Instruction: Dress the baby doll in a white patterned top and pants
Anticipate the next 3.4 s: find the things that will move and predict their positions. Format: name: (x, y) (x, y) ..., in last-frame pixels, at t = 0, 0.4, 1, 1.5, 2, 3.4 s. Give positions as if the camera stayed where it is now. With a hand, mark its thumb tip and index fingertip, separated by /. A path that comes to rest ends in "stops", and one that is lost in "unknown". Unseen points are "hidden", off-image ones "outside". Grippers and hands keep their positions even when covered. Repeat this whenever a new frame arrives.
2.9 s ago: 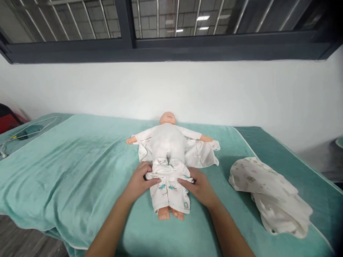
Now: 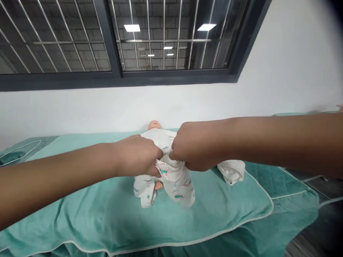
baby doll with white cloth body: (160, 138) (160, 138) (160, 138) (160, 138) (157, 141) (113, 142)
white pants with teal print: (167, 177) (170, 172) (153, 156) (132, 178) (138, 188) (138, 188)
left hand: (161, 177)/(150, 169) (150, 153)/(137, 153) (156, 134)/(149, 115) (139, 155)/(135, 150) (151, 152)/(147, 146) (103, 145)/(103, 148)
right hand: (172, 149)/(183, 149) (175, 153)/(189, 143) (146, 101)/(149, 116) (159, 148)/(158, 146) (165, 135)/(166, 133) (125, 126)/(129, 130)

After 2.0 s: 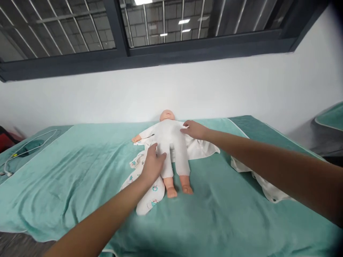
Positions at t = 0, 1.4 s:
baby doll with white cloth body: (170, 136) (119, 133)
left hand: (164, 151)/(158, 142) (110, 138)/(111, 140)
right hand: (180, 129)/(182, 126) (134, 117)/(139, 121)

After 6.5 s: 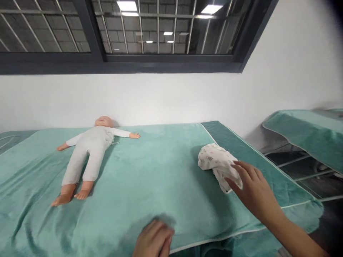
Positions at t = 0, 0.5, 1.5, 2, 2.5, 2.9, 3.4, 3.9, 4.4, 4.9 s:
cream patterned baby top: (215, 159) (194, 153) (179, 160) (159, 167) (155, 163) (155, 165) (156, 163) (149, 171) (152, 152) (165, 142)
cream patterned baby pants: (224, 180) (201, 167) (176, 167) (177, 171) (220, 162) (211, 174) (217, 175) (224, 175) stops
left hand: (169, 237)/(175, 236) (191, 163)/(180, 145) (156, 148)/(162, 147) (141, 146)/(154, 147) (126, 146)/(133, 146) (128, 147)/(133, 148) (129, 145)/(128, 145) (131, 152)/(139, 147) (123, 148)/(125, 144) (119, 131)/(121, 127)
right hand: (227, 178)/(227, 166) (200, 144)/(193, 140) (168, 152)/(171, 152) (171, 154)/(172, 154) (222, 139)/(223, 137) (206, 173)/(203, 164) unknown

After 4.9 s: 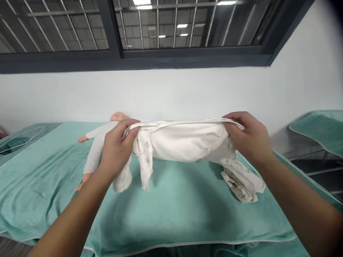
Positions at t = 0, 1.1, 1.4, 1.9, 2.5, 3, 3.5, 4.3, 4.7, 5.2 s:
cream patterned baby top: (180, 141) (168, 159) (167, 151) (169, 149) (168, 150) (169, 150) (168, 150) (173, 151) stops
left hand: (137, 129)/(139, 124) (156, 144)/(153, 137) (158, 139)/(152, 132) (159, 136)/(155, 131) (160, 138)/(156, 133) (162, 142)/(164, 138) (166, 147)/(163, 141) (164, 147)/(162, 141) stops
right hand: (227, 124)/(222, 120) (173, 145)/(179, 136) (175, 138)/(179, 130) (174, 137)/(181, 129) (173, 138)/(179, 133) (173, 138)/(178, 133) (170, 141)/(169, 138) (209, 141)/(213, 140) (206, 140)/(207, 135) (191, 143)/(187, 139)

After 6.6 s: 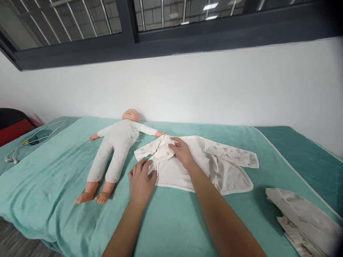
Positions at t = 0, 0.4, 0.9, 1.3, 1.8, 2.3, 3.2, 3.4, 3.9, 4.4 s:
cream patterned baby top: (189, 164) (187, 165) (187, 165) (186, 165) (188, 165) (187, 166) (175, 164) stops
left hand: (153, 170)/(152, 161) (140, 163)/(139, 157) (140, 165)/(140, 159) (137, 164)/(136, 161) (138, 167)/(136, 161) (138, 167)/(137, 162) (158, 178)/(165, 172) (167, 183)/(165, 189) (134, 165)/(139, 160) (107, 138)/(115, 140)
right hand: (169, 144)/(170, 139) (164, 146)/(163, 139) (208, 155)/(206, 147) (226, 146)/(223, 152) (228, 151)/(226, 145) (235, 161)/(238, 159) (201, 167)/(199, 156) (194, 174)/(191, 160) (187, 169)/(179, 153) (137, 118)/(143, 116)

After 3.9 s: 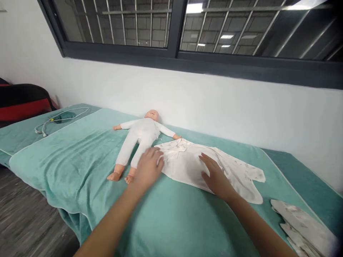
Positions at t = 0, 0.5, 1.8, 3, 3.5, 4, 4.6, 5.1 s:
baby doll with white cloth body: (144, 132) (144, 133) (221, 165) (221, 162) stops
cream patterned baby top: (196, 164) (196, 164) (196, 164) (179, 166) (183, 166) (183, 165) (183, 164) (203, 171)
left hand: (162, 159)/(166, 155) (135, 132)/(137, 135) (201, 160)/(200, 160) (167, 145)/(167, 148) (177, 148)/(176, 153) (182, 154)/(183, 152) (200, 138)/(198, 145) (231, 145)/(230, 149)
right hand: (204, 171)/(198, 157) (159, 119)/(163, 119) (201, 141)/(199, 138) (179, 147)/(185, 148) (182, 147)/(185, 146) (229, 148)/(225, 144) (227, 158)/(225, 153) (223, 158)/(219, 152)

